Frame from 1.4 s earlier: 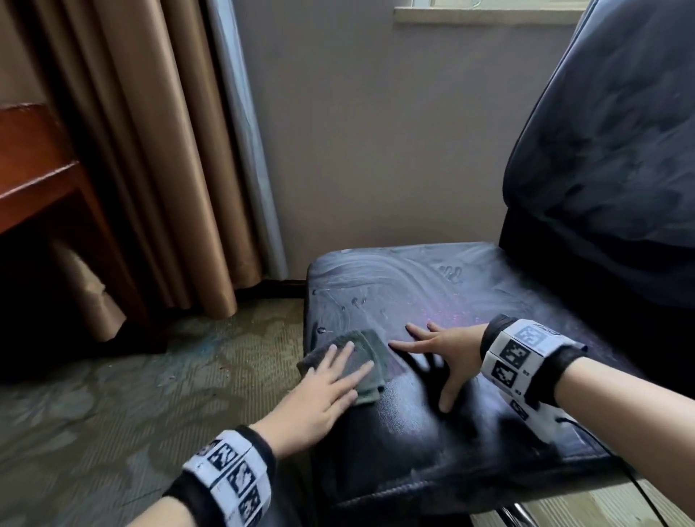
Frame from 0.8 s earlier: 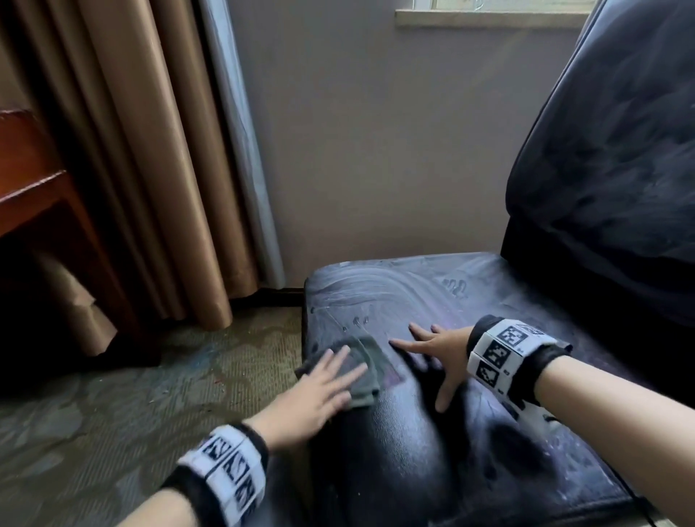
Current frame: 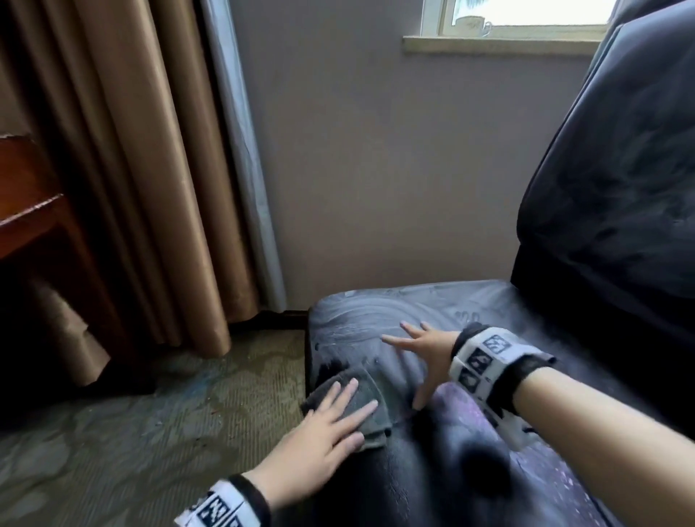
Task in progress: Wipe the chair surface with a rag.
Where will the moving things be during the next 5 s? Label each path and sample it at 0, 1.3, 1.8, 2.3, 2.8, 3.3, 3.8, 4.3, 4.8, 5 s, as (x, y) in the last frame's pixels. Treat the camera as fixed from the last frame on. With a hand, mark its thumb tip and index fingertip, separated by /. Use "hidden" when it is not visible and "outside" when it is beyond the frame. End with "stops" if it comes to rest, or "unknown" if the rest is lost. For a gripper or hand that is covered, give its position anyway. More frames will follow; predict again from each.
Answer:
gray-green rag: (354, 404) (335, 370) (338, 367) (326, 346) (333, 319) (362, 340) (398, 362) (404, 360) (437, 416) (418, 372)
black leather swivel chair: (543, 353) (540, 348) (522, 340) (514, 333) (522, 331) (523, 325) (533, 322) (550, 329) (560, 332) (559, 335)
left hand: (363, 444)/(382, 404) (355, 401)/(357, 368) (343, 399)/(357, 369) (335, 372)/(340, 344) (336, 331)/(345, 315) (374, 367)/(382, 346) (396, 383)/(415, 365) (412, 386)/(430, 365) (432, 445)/(464, 426) (415, 395)/(434, 374)
right hand: (415, 411)/(380, 339) (412, 397)/(380, 345) (408, 409)/(374, 349) (411, 415)/(373, 354) (412, 416)/(373, 358) (418, 419)/(376, 364) (478, 436)/(436, 359) (476, 430)/(441, 359) stops

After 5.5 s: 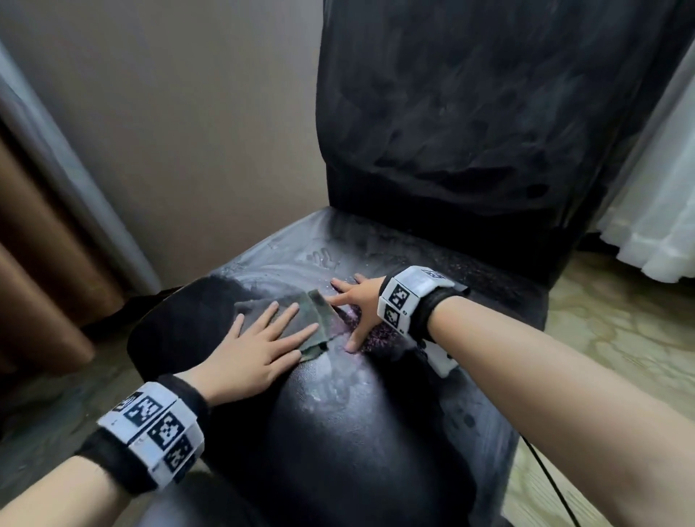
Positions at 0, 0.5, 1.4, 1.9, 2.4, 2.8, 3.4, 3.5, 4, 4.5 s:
gray-green rag: (293, 324) (324, 371) (331, 339) (314, 305) (346, 362) (357, 347) (384, 336) (366, 382) (390, 380) (424, 387)
left hand: (297, 360)/(324, 327) (333, 403)/(360, 374) (317, 359)/(342, 333) (314, 335)/(333, 308) (316, 339)/(343, 308) (282, 386)/(300, 307) (312, 398)/(313, 313) (313, 399)/(312, 313) (314, 398)/(313, 312) (301, 390)/(308, 307)
right hand: (348, 352)/(315, 300) (355, 337)/(314, 295) (390, 352)/(348, 293) (390, 352)/(349, 293) (363, 345)/(324, 311) (370, 354)/(341, 318) (405, 354)/(380, 312) (386, 390)/(354, 348) (400, 386)/(385, 341) (446, 393)/(407, 355)

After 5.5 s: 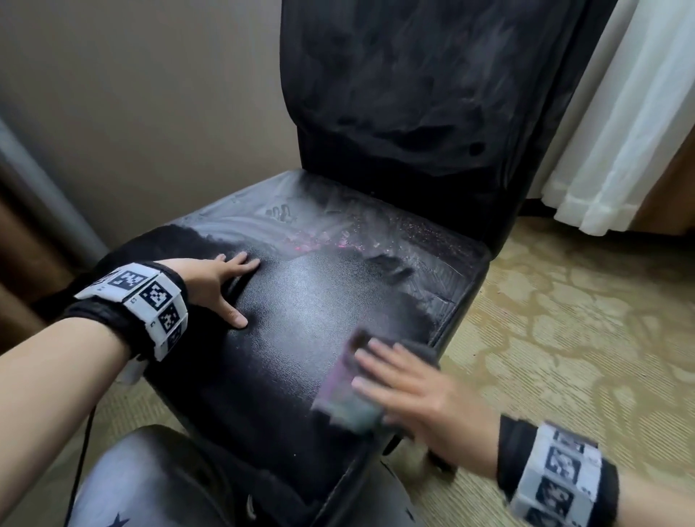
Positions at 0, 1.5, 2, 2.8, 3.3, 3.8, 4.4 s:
gray-green rag: (369, 382) (448, 264) (416, 252) (424, 238) (406, 232) (362, 249) (335, 261)
left hand: (244, 327)/(257, 258) (336, 312)/(353, 252) (337, 310)/(353, 250) (340, 311)/(354, 252) (339, 309)/(353, 251) (333, 310)/(351, 256) (291, 307)/(305, 250)
right hand: (375, 402)/(355, 375) (449, 266)/(431, 247) (416, 257)/(404, 233) (440, 238)/(416, 222) (420, 241)/(393, 226) (381, 251)/(353, 241) (362, 249)/(323, 247)

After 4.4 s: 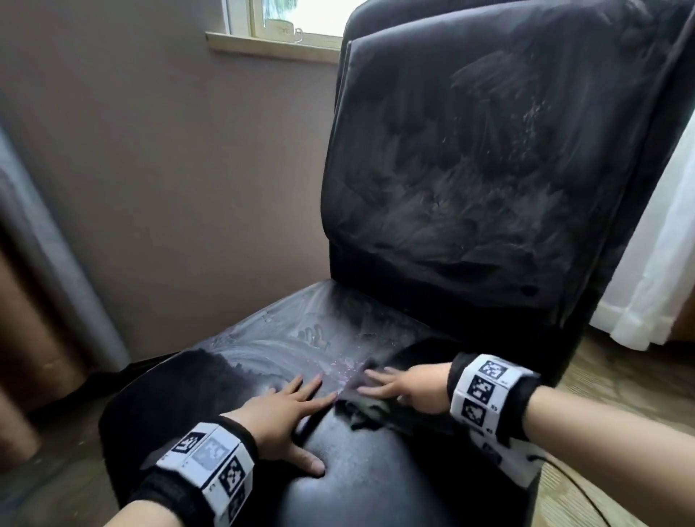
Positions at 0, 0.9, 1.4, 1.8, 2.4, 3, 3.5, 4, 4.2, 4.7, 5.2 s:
gray-green rag: (375, 402) (399, 395) (338, 416) (311, 411) (306, 365) (241, 397) (220, 353) (225, 348) (232, 355) (287, 325) (280, 309)
left hand: (331, 483)/(342, 389) (348, 477)/(348, 396) (206, 458)/(173, 382) (220, 445)/(214, 366) (220, 443)/(207, 363) (214, 449)/(196, 363) (217, 445)/(181, 355) (215, 444)/(204, 359) (228, 428)/(218, 357) (274, 374)/(259, 318) (272, 374)/(259, 319)
right hand: (405, 391)/(360, 383) (435, 402)/(388, 382) (372, 413)/(329, 394) (349, 404)/(298, 400) (331, 369)/(293, 352) (275, 396)/(228, 387) (239, 363)/(212, 344) (249, 363)/(216, 341) (257, 366)/(225, 357) (297, 345)/(275, 314) (290, 323)/(276, 306)

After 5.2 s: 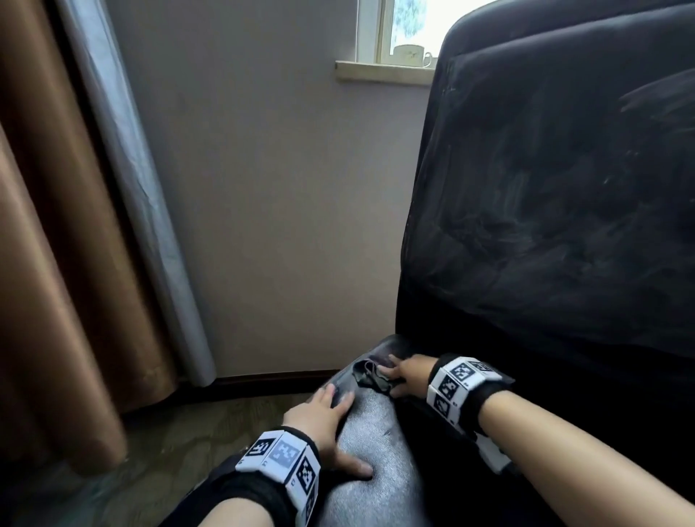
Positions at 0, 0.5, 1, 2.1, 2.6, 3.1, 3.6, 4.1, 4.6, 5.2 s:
gray-green rag: (378, 369) (345, 373) (365, 368) (391, 364) (403, 402) (434, 400) (468, 385) (489, 400) (524, 413) (506, 461)
left hand: (368, 467)/(355, 381) (368, 466)/(351, 385) (369, 470)/(355, 383) (368, 468)/(355, 382) (369, 469)/(355, 384) (369, 470)/(354, 384) (369, 471)/(352, 385) (370, 472)/(353, 385) (368, 473)/(349, 386) (423, 521)/(397, 409)
right hand: (390, 392)/(373, 364) (368, 381)/(340, 369) (384, 393)/(361, 363) (397, 388)/(390, 362) (418, 432)/(400, 402) (448, 439)/(426, 397) (466, 417)/(459, 381) (496, 433)/(479, 400) (530, 450)/(512, 403) outside/(488, 455)

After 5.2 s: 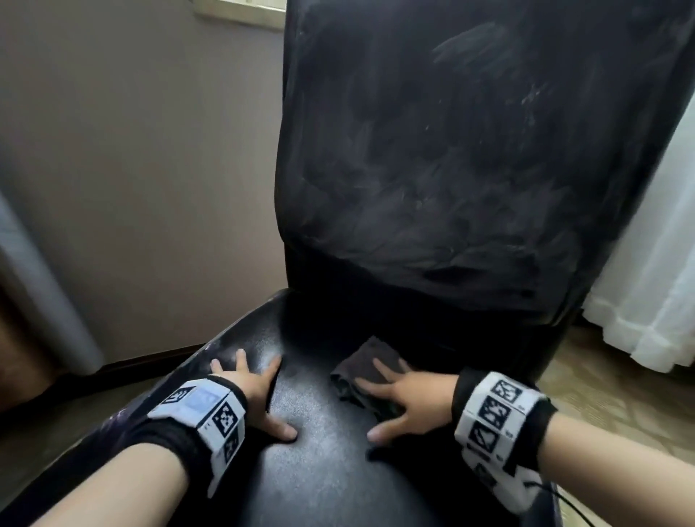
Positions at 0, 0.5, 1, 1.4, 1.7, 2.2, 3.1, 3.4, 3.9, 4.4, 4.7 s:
gray-green rag: (367, 375) (404, 372) outside outside (337, 462) (99, 505) (168, 384) (197, 356) (246, 313) (271, 405) (282, 430)
black leather swivel chair: (407, 328) (407, 328) (411, 349) (412, 355) (398, 341) (379, 337) (379, 315) (379, 315) (379, 315) (371, 326) (315, 333)
left hand: (295, 437)/(279, 352) (290, 436)/(277, 354) (259, 486)/(259, 394) (245, 526)/(240, 444) outside/(206, 470) outside/(73, 441) outside/(100, 413) (171, 489)/(154, 371) (163, 461)/(184, 374) (174, 490)/(168, 398) outside/(154, 462)
right hand: (371, 433)/(357, 374) (423, 394)/(394, 369) outside/(295, 518) outside (386, 469)/(324, 440) (166, 507)/(91, 503) (200, 398)/(154, 385) (231, 355)/(188, 345) (265, 324)/(241, 306) (281, 459)/(263, 401) (290, 493)/(273, 425)

